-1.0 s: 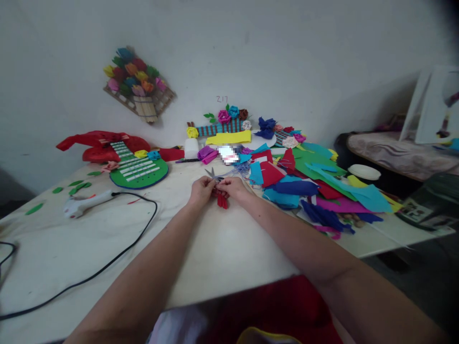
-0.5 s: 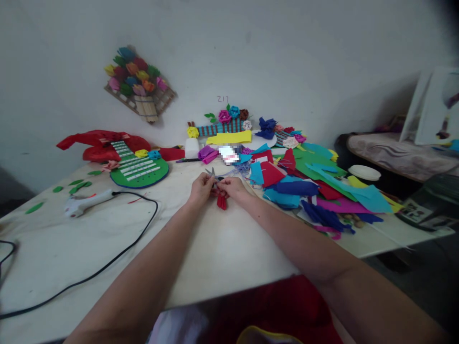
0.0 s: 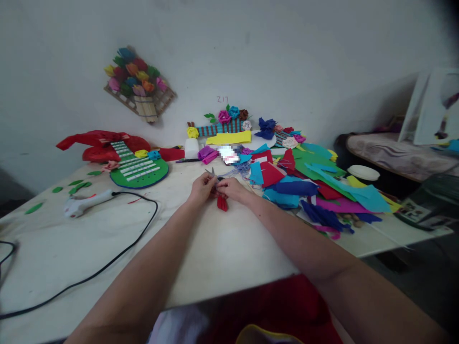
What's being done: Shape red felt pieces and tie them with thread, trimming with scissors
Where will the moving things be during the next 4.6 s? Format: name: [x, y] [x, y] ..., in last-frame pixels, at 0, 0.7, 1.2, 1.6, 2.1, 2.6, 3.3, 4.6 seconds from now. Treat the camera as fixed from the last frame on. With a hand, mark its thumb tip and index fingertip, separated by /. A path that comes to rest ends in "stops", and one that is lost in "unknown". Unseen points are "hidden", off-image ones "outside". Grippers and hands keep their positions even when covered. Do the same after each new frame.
red felt bundle: [222, 199] [223, 199] [227, 198] [228, 195] [225, 193] stops
left hand: [219, 177]/[214, 181] [216, 189]/[220, 178] [222, 186]/[221, 181] [225, 184]/[225, 181] [226, 185]/[225, 182] [229, 186]/[228, 187] [227, 186]/[225, 186] [226, 185]/[224, 185]
right hand: [218, 190]/[218, 193] [219, 186]/[219, 191] [222, 183]/[224, 188] [224, 180]/[226, 186] [227, 178]/[227, 183] [226, 178]/[227, 181] [228, 186]/[228, 181] [228, 183]/[230, 187]

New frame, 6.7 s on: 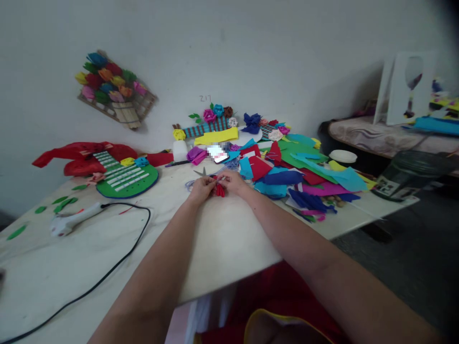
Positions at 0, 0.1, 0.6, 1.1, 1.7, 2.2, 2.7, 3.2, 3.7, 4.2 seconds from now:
left hand: [219, 182]/[215, 185] [219, 182]/[215, 185] [218, 183]/[214, 182] [209, 183]/[210, 179] [214, 181]/[210, 189] [214, 180]/[210, 188] [216, 182]/[216, 186] [218, 182]/[216, 188] [213, 187]/[213, 187] [216, 180]/[219, 176]
right hand: [221, 182]/[217, 181] [220, 179]/[218, 178] [219, 177]/[221, 176] [221, 178]/[221, 180] [225, 185]/[225, 188] [218, 177]/[219, 181] [220, 174]/[223, 180] [219, 175]/[221, 182] [219, 184]/[221, 185] [218, 185]/[221, 187]

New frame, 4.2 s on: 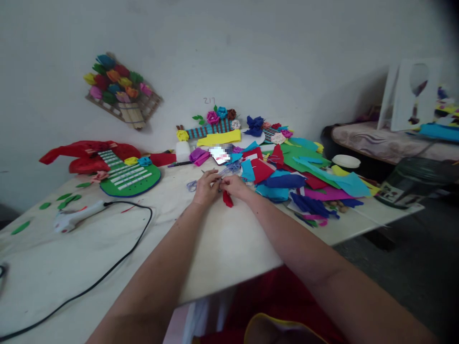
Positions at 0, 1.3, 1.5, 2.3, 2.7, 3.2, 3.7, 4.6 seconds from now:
left hand: [218, 182]/[221, 178] [219, 186]/[217, 186] [221, 187]/[218, 188] [221, 190]/[218, 184] [219, 191]/[218, 184] [220, 190]/[220, 182] [220, 189]/[219, 183] [223, 188]/[221, 187]

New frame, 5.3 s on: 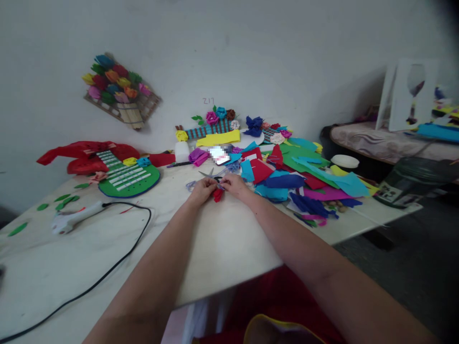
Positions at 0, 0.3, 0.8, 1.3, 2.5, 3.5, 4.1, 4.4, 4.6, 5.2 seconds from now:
red felt bundle: [218, 193] [219, 194] [218, 194] [217, 194] [222, 185] [223, 189] [225, 190] [229, 192] [230, 193] [201, 175]
left hand: [218, 186]/[216, 185] [220, 189]/[220, 189] [217, 186]/[217, 184] [219, 182]/[215, 186] [211, 179]/[209, 184] [217, 174]/[215, 178] [224, 183]/[219, 175] [226, 187]/[224, 189] [227, 188]/[225, 192] [203, 175]/[205, 176]
right hand: [221, 184]/[220, 185] [221, 185]/[219, 185] [222, 184]/[219, 185] [221, 184]/[220, 186] [221, 176]/[222, 179] [221, 177]/[222, 183] [220, 177]/[223, 181] [222, 171]/[222, 174] [222, 171]/[222, 174] [218, 165]/[215, 167]

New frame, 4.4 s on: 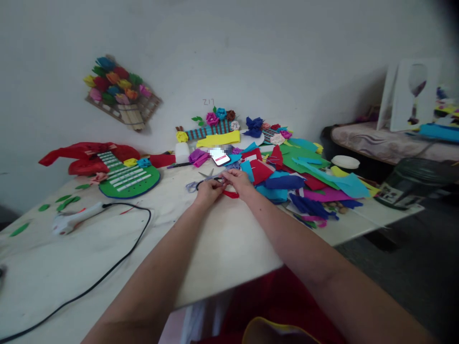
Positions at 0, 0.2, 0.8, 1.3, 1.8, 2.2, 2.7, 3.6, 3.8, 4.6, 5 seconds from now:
red felt bundle: [229, 193] [229, 194] [200, 176] [190, 178] [192, 180] [197, 181] [206, 184] [215, 188] [214, 188] [209, 186] [208, 186]
black-handled scissors: [210, 178] [210, 178] [210, 178] [204, 178] [208, 175] [223, 183] [243, 181] [218, 184] [218, 181] [220, 182] [221, 185]
left hand: [225, 188]/[224, 190] [227, 189]/[225, 193] [202, 176]/[205, 177] [190, 173]/[188, 175] [192, 175]/[189, 177] [196, 176]/[192, 179] [203, 178]/[199, 182] [216, 178]/[212, 178] unknown
right hand: [222, 172]/[221, 175] [221, 171]/[222, 175] [218, 166]/[215, 168] [204, 183]/[213, 180] [216, 186]/[214, 181] [236, 192]/[234, 192] [244, 183]/[249, 187] [212, 187]/[214, 181] [214, 185]/[214, 180] [214, 184]/[216, 183] [218, 185]/[220, 190]

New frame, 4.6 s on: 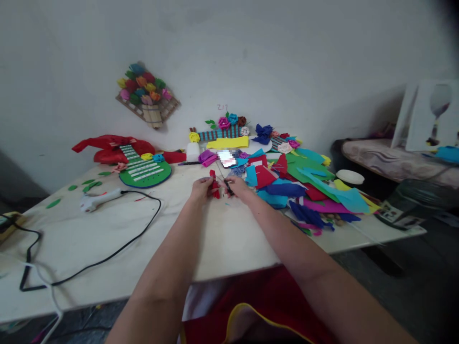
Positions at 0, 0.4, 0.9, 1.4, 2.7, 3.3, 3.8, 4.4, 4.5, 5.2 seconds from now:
right hand: [219, 184]/[221, 183] [223, 185]/[225, 190] [227, 186]/[227, 192] [227, 189]/[228, 197] [223, 183]/[222, 194] [220, 181]/[220, 191] stops

